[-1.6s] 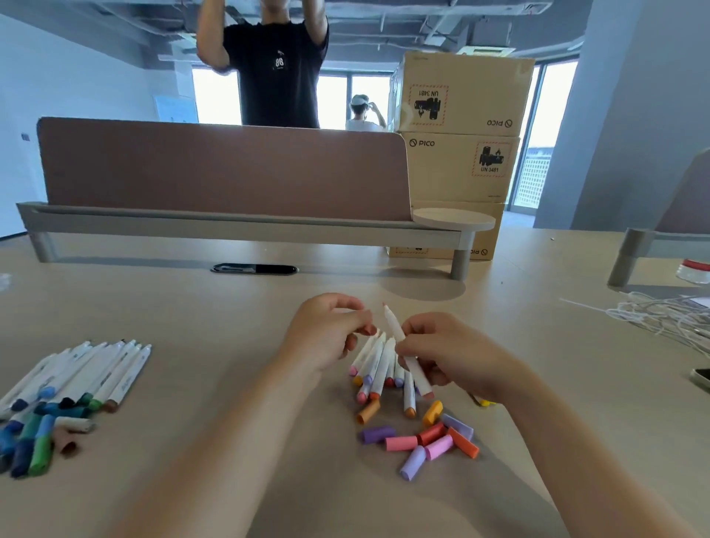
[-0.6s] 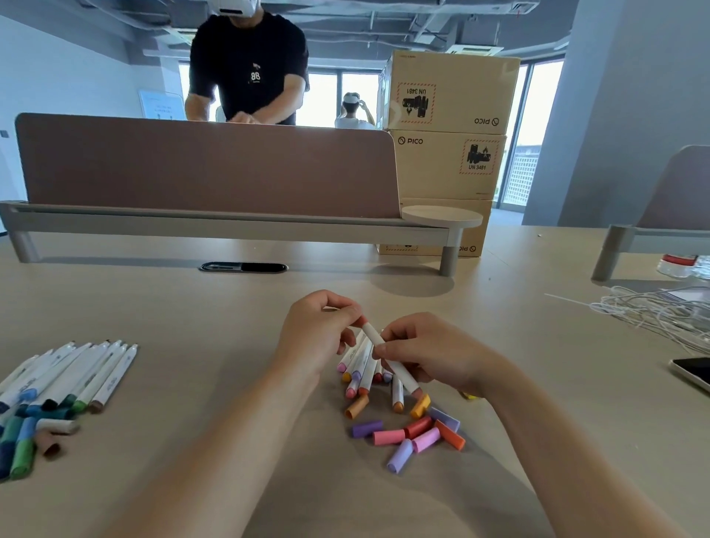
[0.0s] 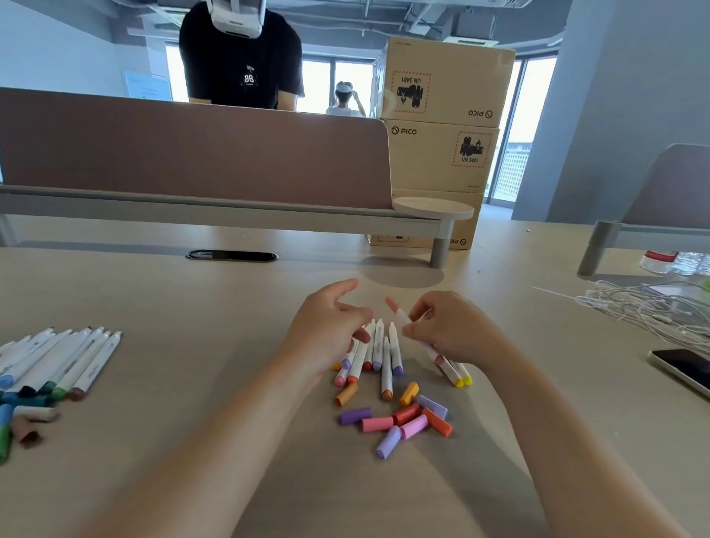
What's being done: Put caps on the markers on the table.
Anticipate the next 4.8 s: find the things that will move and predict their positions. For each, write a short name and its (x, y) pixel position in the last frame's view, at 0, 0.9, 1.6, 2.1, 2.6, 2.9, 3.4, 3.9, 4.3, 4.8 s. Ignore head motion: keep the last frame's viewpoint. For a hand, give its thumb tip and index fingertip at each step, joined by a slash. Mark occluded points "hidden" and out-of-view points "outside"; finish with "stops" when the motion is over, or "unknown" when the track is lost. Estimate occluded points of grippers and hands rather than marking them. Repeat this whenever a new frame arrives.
white marker with salmon end: (427, 345) hidden (441, 377) (441, 377) (441, 377) (441, 377) (441, 377) (441, 377) hidden hidden
white marker with purple end: (395, 348) (408, 378) (404, 328) (399, 320) (383, 336) (382, 342) (386, 341) (424, 349) (434, 379) (434, 379)
dark purple cap: (355, 416) (355, 416) (357, 414) (363, 335) (342, 301) (343, 308) (351, 309) (402, 318) hidden hidden
white marker with ochre end: (386, 368) (386, 368) (386, 368) (386, 368) (386, 368) (386, 368) (386, 368) (386, 368) (386, 368) (391, 389)
left hand: (367, 308)/(362, 278) (374, 310)/(378, 318) (365, 411)/(361, 407) (365, 338)/(357, 348) (330, 305)/(335, 307) (331, 306)/(344, 308) (335, 298)/(341, 308) (359, 308)/(370, 301) (362, 313)/(376, 317) (366, 315)/(375, 324)
right hand: (401, 325)/(409, 327) (403, 355)/(404, 351) (385, 326)/(396, 331) (388, 319)/(395, 324) (371, 333)/(365, 337) (368, 338)/(359, 341) (369, 326)/(362, 334) (409, 334)/(412, 333) (403, 334)/(399, 333) (379, 356)/(388, 364)

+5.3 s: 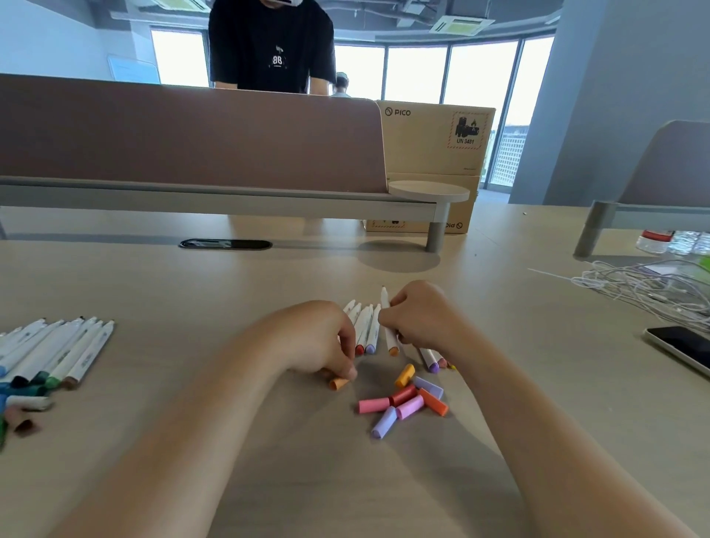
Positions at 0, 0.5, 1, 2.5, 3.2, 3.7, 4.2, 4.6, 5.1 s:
white marker with ochre end: (388, 322) (386, 316) (364, 325) (412, 342) hidden hidden (413, 344) stops
ochre cap: (338, 383) (347, 365) (324, 287) (399, 311) hidden hidden hidden (400, 314) (400, 314)
white marker with lavender end: (373, 331) (373, 331) (373, 331) (373, 331) (367, 347) (374, 318) (405, 304) (421, 295) (418, 295)
left hand: (357, 373)/(350, 365) (359, 354)/(349, 365) (320, 274)/(323, 273) (350, 290)/(360, 291) (352, 287)/(359, 298) (344, 296)/(350, 309) (386, 340)/(379, 346) (411, 361)/(427, 360) (423, 368)/(422, 384)
right hand: (382, 316)/(392, 329) (377, 310)/(383, 317) (359, 325)/(351, 321) (408, 331)/(408, 322) (374, 342)/(378, 330) (383, 331)/(384, 326) (393, 315)/(398, 329) (402, 300)/(409, 306) (402, 300)/(410, 302)

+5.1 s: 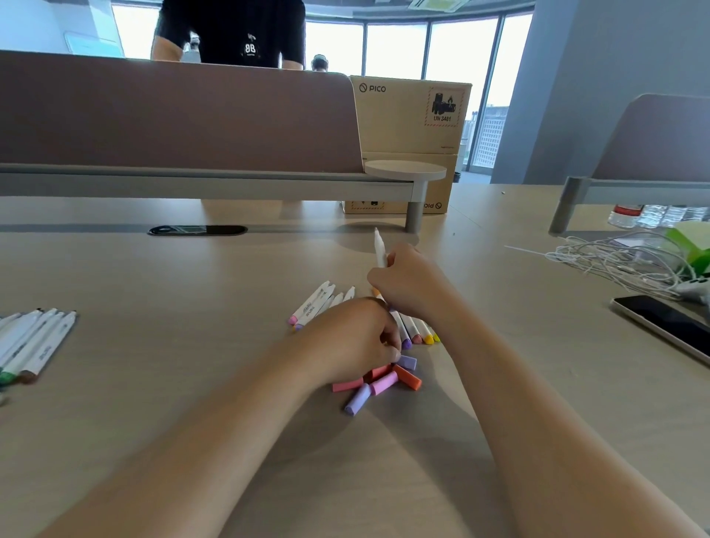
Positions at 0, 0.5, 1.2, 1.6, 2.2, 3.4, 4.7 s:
white marker with lavender end: (384, 268) (382, 269) (389, 258) (381, 263) (372, 273) (369, 273) (359, 303)
lavender cap: (357, 399) (357, 399) (357, 399) (357, 399) (357, 399) (361, 371) (320, 273)
periwinkle blue cap: (407, 363) (401, 360) (380, 332) (338, 286) (336, 344) hidden (333, 349)
left hand: (397, 344)/(396, 360) (382, 350)/(388, 358) (370, 331)/(368, 329) (330, 282)/(336, 278) (335, 327)/(342, 326) (370, 372)/(354, 374) (307, 262)/(321, 266)
right hand: (377, 279)/(384, 280) (375, 278)/(384, 279) (380, 265)/(390, 272) (373, 270)/(379, 271) (364, 277)/(369, 279) (364, 280)/(372, 280) (342, 291)/(359, 316)

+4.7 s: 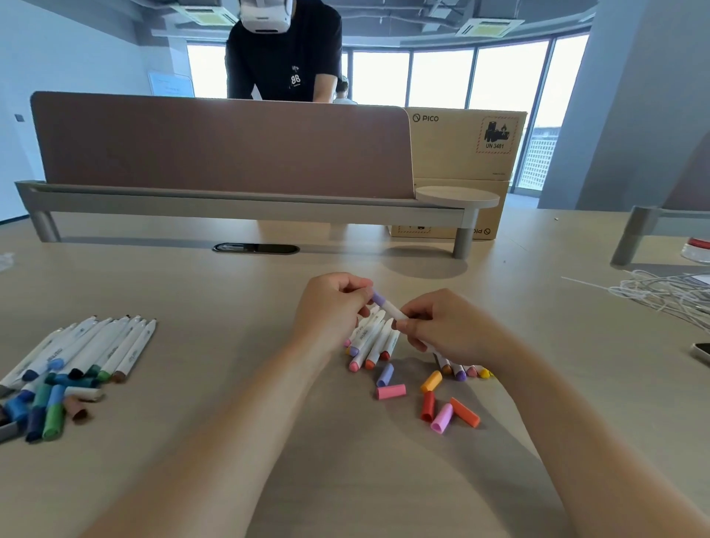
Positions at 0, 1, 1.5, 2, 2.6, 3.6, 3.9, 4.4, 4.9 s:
white marker with lavender end: (414, 331) (443, 355) stops
white marker with red end: (390, 342) (390, 342) (398, 355) (429, 313) (430, 307) (370, 317) (380, 325) (416, 318) (416, 354)
red cap: (428, 405) (428, 405) (428, 405) (428, 406) (421, 337) (337, 291) (350, 301) (387, 288) hidden
left hand: (365, 287)/(379, 292) (372, 300)/(386, 309) (377, 298)/(387, 310) (435, 395)/(441, 381) (428, 357)/(427, 339) (327, 285)/(329, 283) (341, 293)/(338, 289) (356, 289)/(366, 276) (354, 291)/(371, 288)
right hand: (397, 318)/(414, 343) (396, 319)/(402, 324) (393, 339)/(400, 338) (422, 317)/(427, 318) (422, 313)/(427, 315) (392, 321)/(378, 320) (385, 320)/(377, 322) (408, 312)/(410, 322) (412, 327)/(413, 323)

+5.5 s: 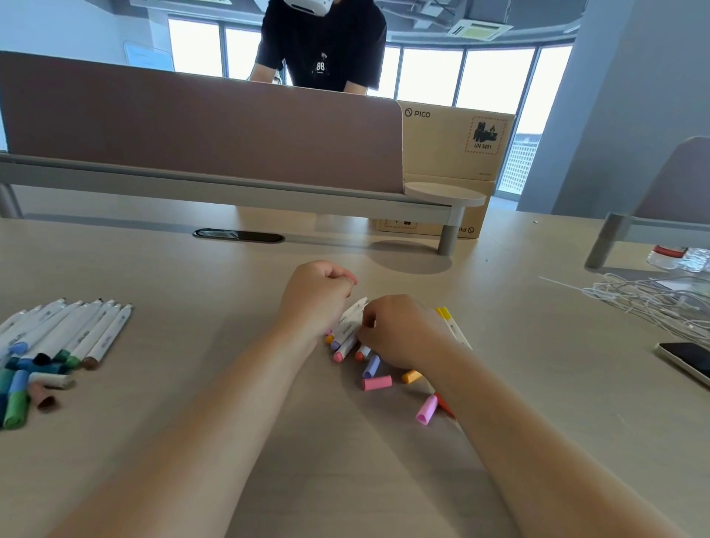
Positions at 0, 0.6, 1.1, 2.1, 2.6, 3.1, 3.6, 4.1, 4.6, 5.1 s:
white marker with orange end: (364, 351) (382, 338) (426, 289) (421, 289) (397, 320) (394, 321) (391, 327) (393, 325) (399, 322) (392, 339)
bright orange cap: (445, 406) (445, 406) (445, 406) (384, 307) (350, 281) (342, 276) (345, 290) (359, 297) (390, 282) hidden
left hand: (342, 279)/(360, 280) (347, 280)/(363, 284) (407, 335)/(408, 342) (386, 301)/(393, 304) (336, 284)/(347, 277) (343, 278)/(345, 269) (341, 280)/(338, 279) (350, 284)/(351, 288) (340, 275)/(356, 275) (348, 279)/(363, 285)
right hand: (364, 325)/(368, 331) (376, 317)/(378, 311) (423, 287)/(423, 297) (415, 280)/(417, 298) (382, 308)/(378, 319) (381, 310)/(378, 322) (373, 316)/(369, 327) (375, 307)/(374, 323) (381, 306)/(393, 306) (393, 325)/(389, 324)

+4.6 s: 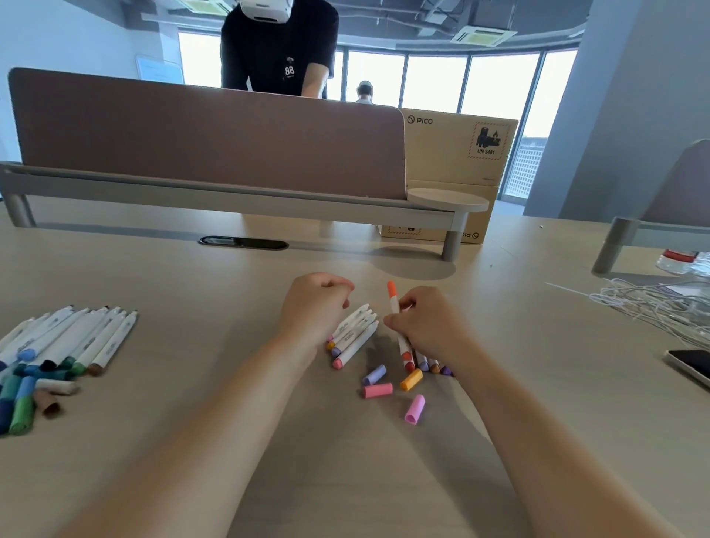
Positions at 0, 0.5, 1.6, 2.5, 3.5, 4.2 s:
white marker with orange end: (401, 329) (394, 346) hidden hidden (400, 349) hidden
white marker with coral pink end: (355, 345) (355, 345) (365, 345) (372, 358) (399, 296) (368, 333)
coral pink cap: (378, 389) (378, 389) (378, 389) (378, 389) (388, 387) (336, 283)
left hand: (341, 283)/(357, 282) (349, 286)/(364, 292) (345, 283)/(361, 289) (350, 286)/(366, 293) (397, 387)/(388, 383) (334, 282)/(340, 278)
right hand: (383, 312)/(395, 313) (395, 332)/(391, 331) (362, 315)/(369, 318) (370, 338)/(370, 334) (396, 308)/(398, 314) (364, 333)/(361, 340)

